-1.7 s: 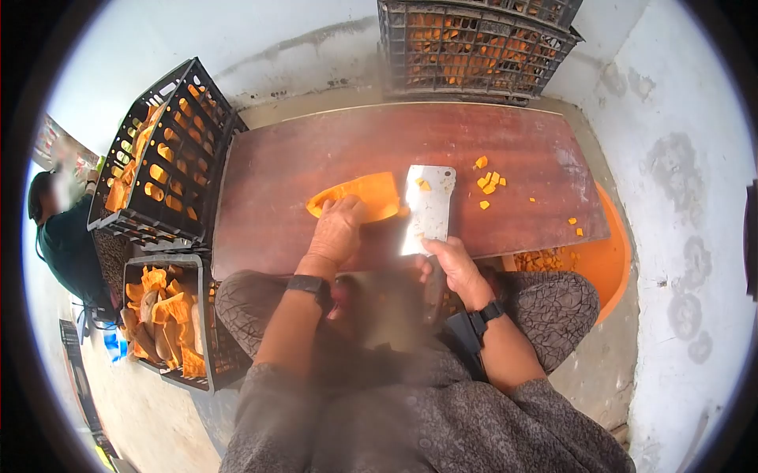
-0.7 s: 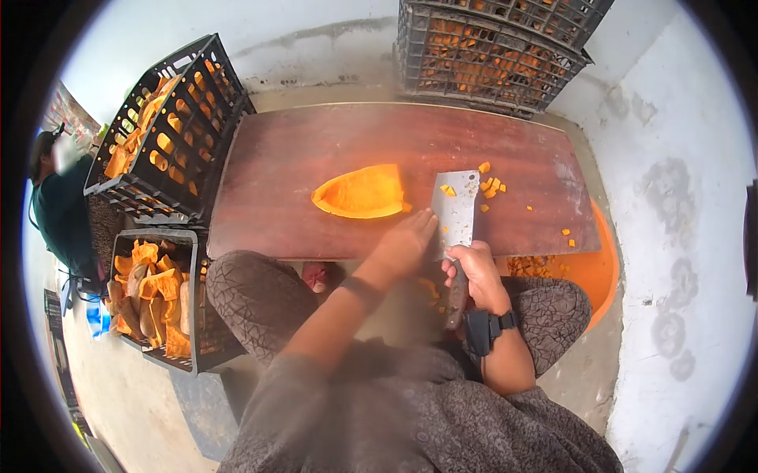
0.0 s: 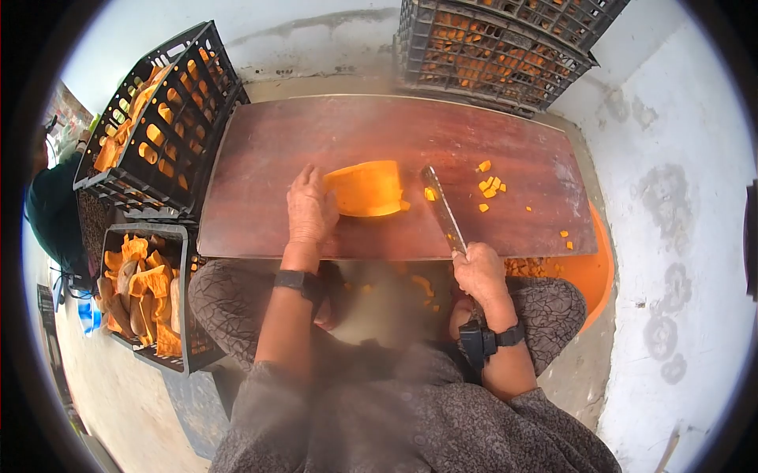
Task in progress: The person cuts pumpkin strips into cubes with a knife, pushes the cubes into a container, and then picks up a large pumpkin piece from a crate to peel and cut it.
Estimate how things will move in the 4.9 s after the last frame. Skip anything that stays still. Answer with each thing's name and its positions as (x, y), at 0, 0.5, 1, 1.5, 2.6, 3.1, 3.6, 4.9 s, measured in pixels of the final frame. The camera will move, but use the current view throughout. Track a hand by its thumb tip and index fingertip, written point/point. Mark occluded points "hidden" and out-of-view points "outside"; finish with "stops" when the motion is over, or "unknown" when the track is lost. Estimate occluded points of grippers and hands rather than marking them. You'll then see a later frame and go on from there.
large orange pumpkin piece: (364, 189) (361, 189) (362, 199) (358, 206) (370, 205) stops
steel cleaver: (443, 210) (453, 210) (450, 208) (410, 187) (407, 183) (397, 182) (390, 175) (385, 180)
left hand: (326, 191)/(320, 170) (326, 194)/(318, 181) (323, 210)/(322, 189) (321, 220)/(320, 200) (375, 234)/(352, 180) (373, 228)/(354, 178) (377, 223)/(371, 187) (379, 223)/(375, 196)
right hand: (456, 254)/(461, 262) (461, 256)/(463, 271) (456, 254)/(459, 263) (426, 236)/(433, 244) (420, 227)/(429, 235) (417, 225)/(431, 233) (420, 220)/(434, 232) (422, 222)/(424, 221)

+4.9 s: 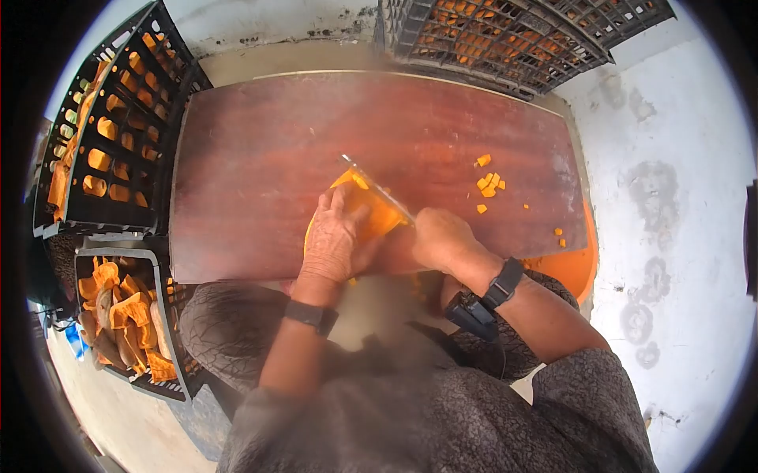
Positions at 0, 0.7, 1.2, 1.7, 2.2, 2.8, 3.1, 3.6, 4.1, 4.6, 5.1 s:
steel cleaver: (379, 189) (366, 178) (358, 170) (377, 185) (362, 173) (384, 175) (376, 191) (376, 195) (373, 210) (377, 202) (373, 194)
right hand: (424, 241)/(424, 237) (411, 227)/(408, 220) (404, 219)/(405, 217) (428, 239)/(424, 237) (406, 211)/(403, 209) (425, 220)/(431, 228) (418, 243)/(428, 242) (419, 246)/(426, 244) (426, 255)/(431, 253) (420, 252)/(428, 254) (428, 249)/(428, 245)

